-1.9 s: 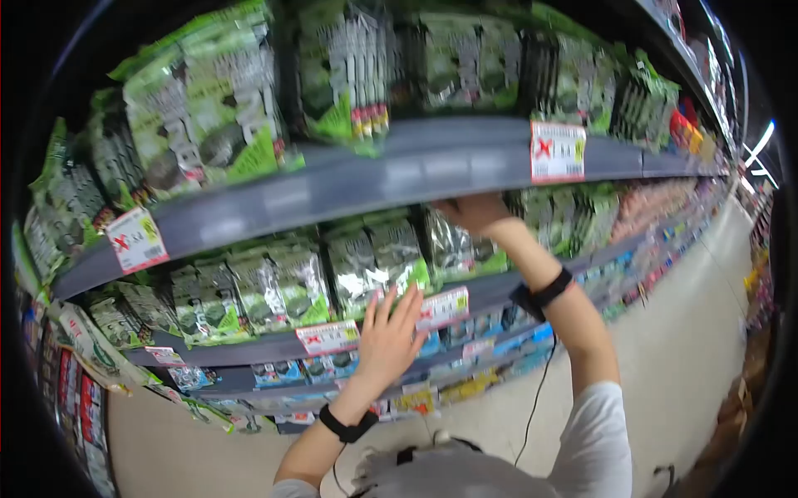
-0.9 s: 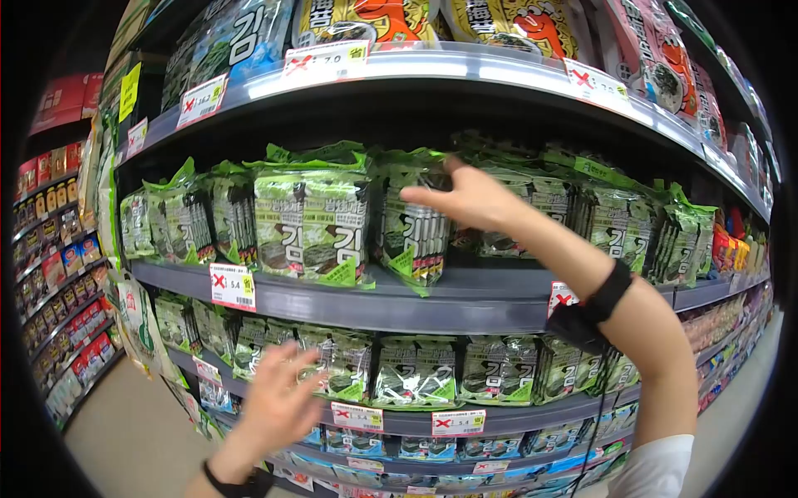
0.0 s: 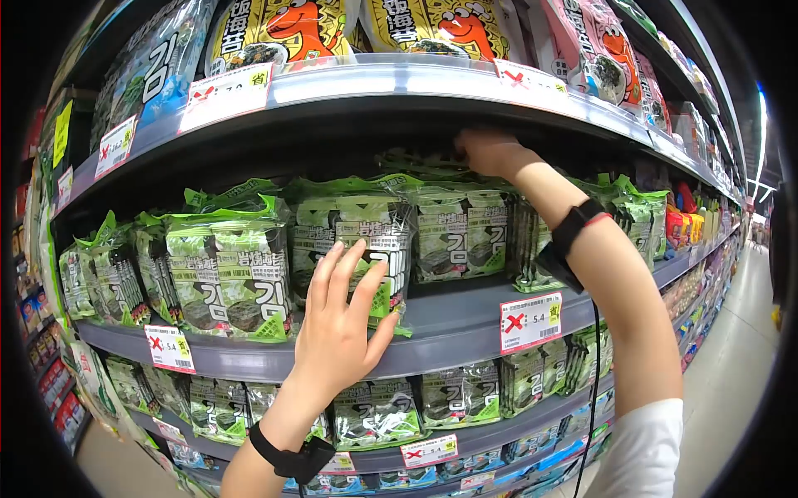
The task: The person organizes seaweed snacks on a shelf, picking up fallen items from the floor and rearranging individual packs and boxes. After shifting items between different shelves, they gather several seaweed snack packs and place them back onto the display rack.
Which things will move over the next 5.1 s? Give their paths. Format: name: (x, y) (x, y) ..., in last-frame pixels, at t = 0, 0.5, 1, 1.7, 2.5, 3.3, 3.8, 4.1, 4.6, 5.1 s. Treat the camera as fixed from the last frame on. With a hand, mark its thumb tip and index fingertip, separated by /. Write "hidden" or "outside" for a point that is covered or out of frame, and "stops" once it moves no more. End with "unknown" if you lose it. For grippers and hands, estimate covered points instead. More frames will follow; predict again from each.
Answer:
green seaweed multipack: (355, 249) (358, 251) (355, 258) (338, 252) stops
green seaweed multipack: (424, 163) (419, 160) (450, 153) (515, 172) (476, 242) (476, 242) (479, 243) (487, 241) stops
green seaweed multipack: hidden hidden hidden hidden (508, 166) (508, 162) (580, 154) (555, 158) (608, 161) (589, 234)
left hand: (385, 318)/(385, 269) (384, 312)/(372, 263) (387, 316)/(386, 265) (391, 312)/(389, 254) (464, 333)/(463, 295) (465, 333)/(458, 295) (462, 334)/(458, 295) (564, 337)/(580, 302) (577, 281)/(569, 248) (566, 289)/(577, 276)
right hand: (469, 162)/(460, 150) (448, 164)/(445, 155) (528, 156)/(527, 146) (581, 146)/(564, 130) (552, 175)/(531, 157) (528, 176)/(525, 165) (625, 176)/(622, 170) (592, 180)/(586, 173) (645, 166)/(642, 162) (618, 186)/(617, 186)

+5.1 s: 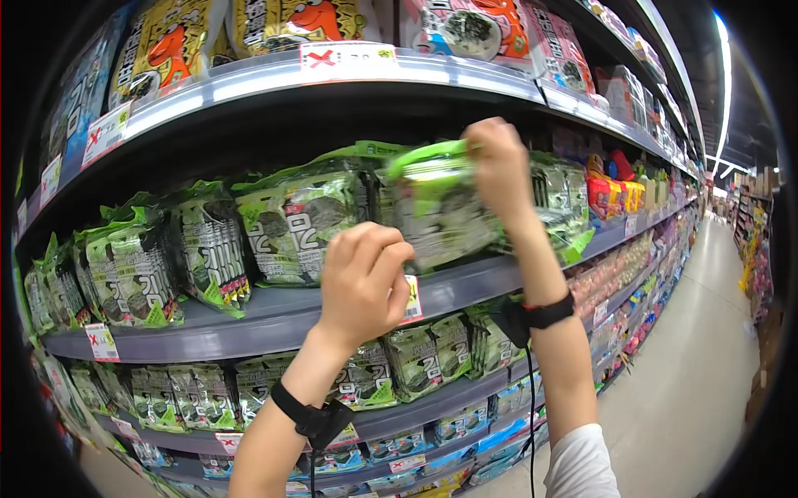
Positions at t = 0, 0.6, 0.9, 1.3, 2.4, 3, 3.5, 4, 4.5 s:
green seaweed multipack: (443, 205) hidden hidden hidden hidden hidden hidden (422, 215) (422, 215)
green seaweed multipack: outside outside outside outside outside (560, 462) (592, 365) (609, 262) (606, 210)
green seaweed multipack: (559, 237) (559, 237) (559, 237) (559, 237) (559, 237) (559, 237) (559, 237) (552, 198) (522, 200)
left hand: (397, 269)/(404, 254) (418, 246)/(447, 226) (534, 316)/(544, 297) (557, 469)/(565, 458) outside (528, 456)/(523, 460) (531, 389)/(527, 384) (547, 242)/(559, 206) (528, 184)/(508, 162)
right hand: (480, 148)/(475, 148) (603, 403)/(598, 395) outside outside outside (592, 458)/(605, 430) (605, 373)/(608, 345) (629, 289)/(622, 285) (614, 232)/(621, 210)

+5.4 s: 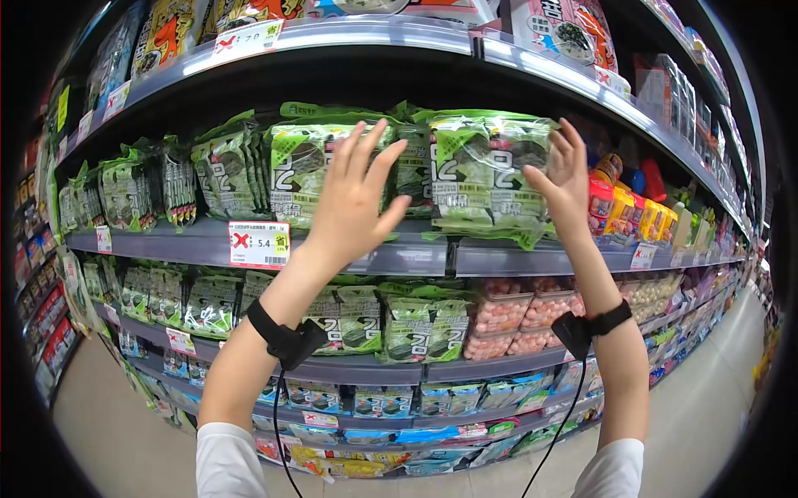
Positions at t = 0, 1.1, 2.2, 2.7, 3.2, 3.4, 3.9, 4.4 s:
green seaweed multipack: (232, 172) (232, 172) (232, 172) (213, 174) (225, 177) stops
green seaweed multipack: (489, 174) (445, 174) (446, 166) (446, 166) (446, 166) hidden hidden hidden
left hand: (399, 198)/(403, 145) (454, 234)/(472, 194) (399, 227)/(397, 184) (238, 235)/(230, 196) (176, 220)/(163, 186) (188, 214)/(171, 180) (194, 220)/(181, 186) (191, 228)/(185, 195)
right hand: (524, 173)/(557, 123) (465, 155)/(462, 119) (520, 155)/(516, 129) (222, 145)/(226, 115) (230, 129)/(241, 125) (248, 100)/(257, 93) (273, 133)/(281, 123) (231, 95)/(254, 95)

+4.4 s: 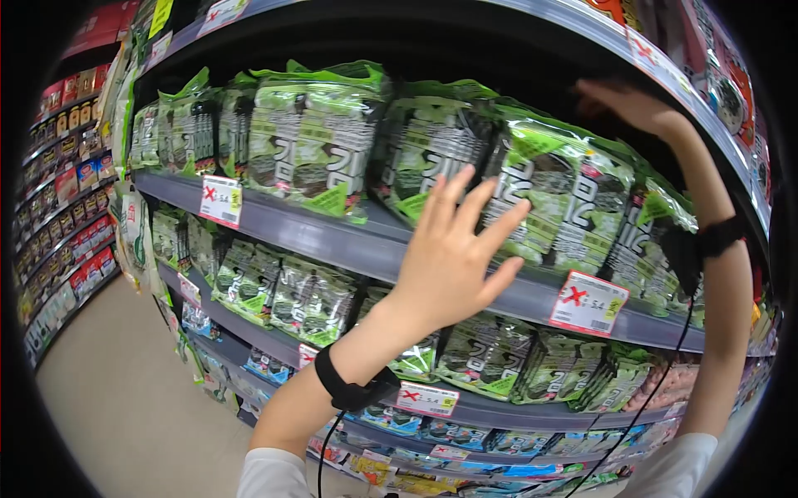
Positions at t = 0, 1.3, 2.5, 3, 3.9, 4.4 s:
green seaweed multipack: (430, 149) (437, 156) (437, 161) (371, 142) stops
green seaweed multipack: (236, 128) (236, 128) (236, 128) (236, 128) (253, 131) (273, 122)
left hand: (510, 260)/(524, 208) (336, 192)/(346, 140) (346, 200)/(357, 151) (274, 183)/(261, 132) (182, 149)/(178, 120) (130, 150)/(118, 139)
right hand: (578, 93)/(577, 102) (479, 81)/(472, 77) (416, 64)/(447, 73) (262, 64)/(287, 48) (221, 98)/(227, 88) (146, 111)/(141, 98)

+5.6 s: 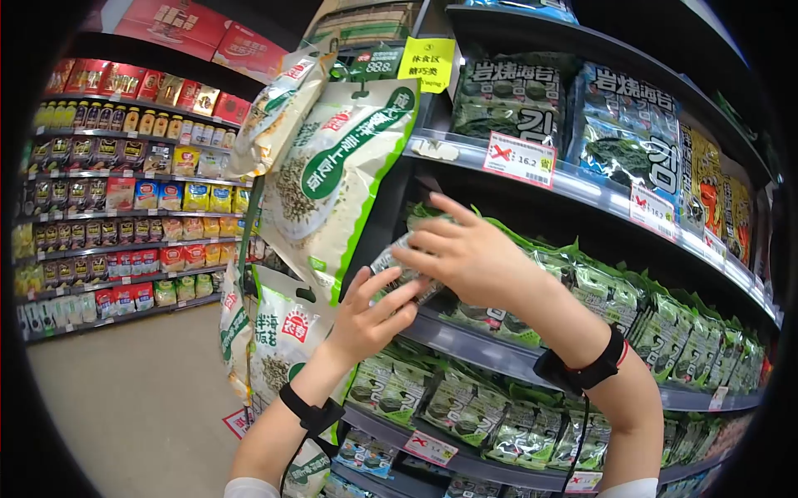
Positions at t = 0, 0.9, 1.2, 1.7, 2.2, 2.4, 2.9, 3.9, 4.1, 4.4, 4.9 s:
green seaweed multipack: (409, 268) (424, 254) (424, 252) (427, 268) (425, 293) (425, 293) (425, 293) (425, 293) (425, 293) hidden hidden
left hand: (405, 309)/(401, 307) (422, 294)/(417, 253) (442, 289)/(435, 243) (453, 293)/(458, 256) (445, 381)/(461, 372) (453, 404)/(465, 393) (449, 435)/(462, 416) (449, 438)/(457, 412) (448, 432)/(455, 406) (490, 421)/(500, 393) (477, 429)/(488, 410)
right hand: (436, 267)/(402, 247) (474, 260)/(489, 258) (498, 250)/(507, 230) (512, 262)/(516, 242) (486, 412)/(483, 390) (479, 391)/(483, 364) (484, 371)/(481, 361) (500, 363)/(507, 350) (544, 375)/(548, 363) (535, 441)/(535, 434) outside

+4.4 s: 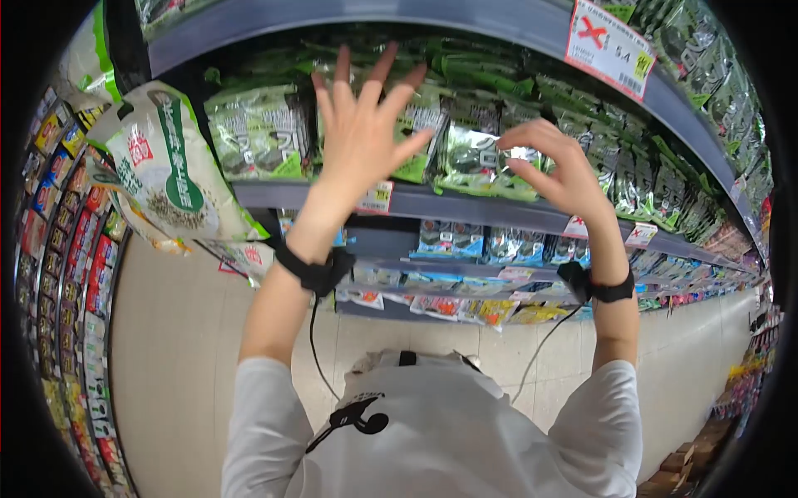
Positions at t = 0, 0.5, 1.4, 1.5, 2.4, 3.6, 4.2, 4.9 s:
blue seaweed multipack: hidden hidden (411, 196) (412, 196) (408, 207) (421, 204) (396, 206) (408, 204)
left hand: (422, 130)/(420, 77) (398, 150)/(400, 110) (325, 248)/(287, 232) (329, 246)/(294, 232) (396, 246)/(360, 226) (427, 276)/(412, 251) (387, 260)/(369, 243) (397, 259)/(371, 241)
right hand: (512, 161)/(508, 148) (427, 298)/(424, 292) (389, 185)/(398, 167) (391, 185)/(398, 167) (410, 131)/(409, 115) (455, 156)/(450, 138) (392, 123)/(386, 106) (421, 124)/(418, 114)

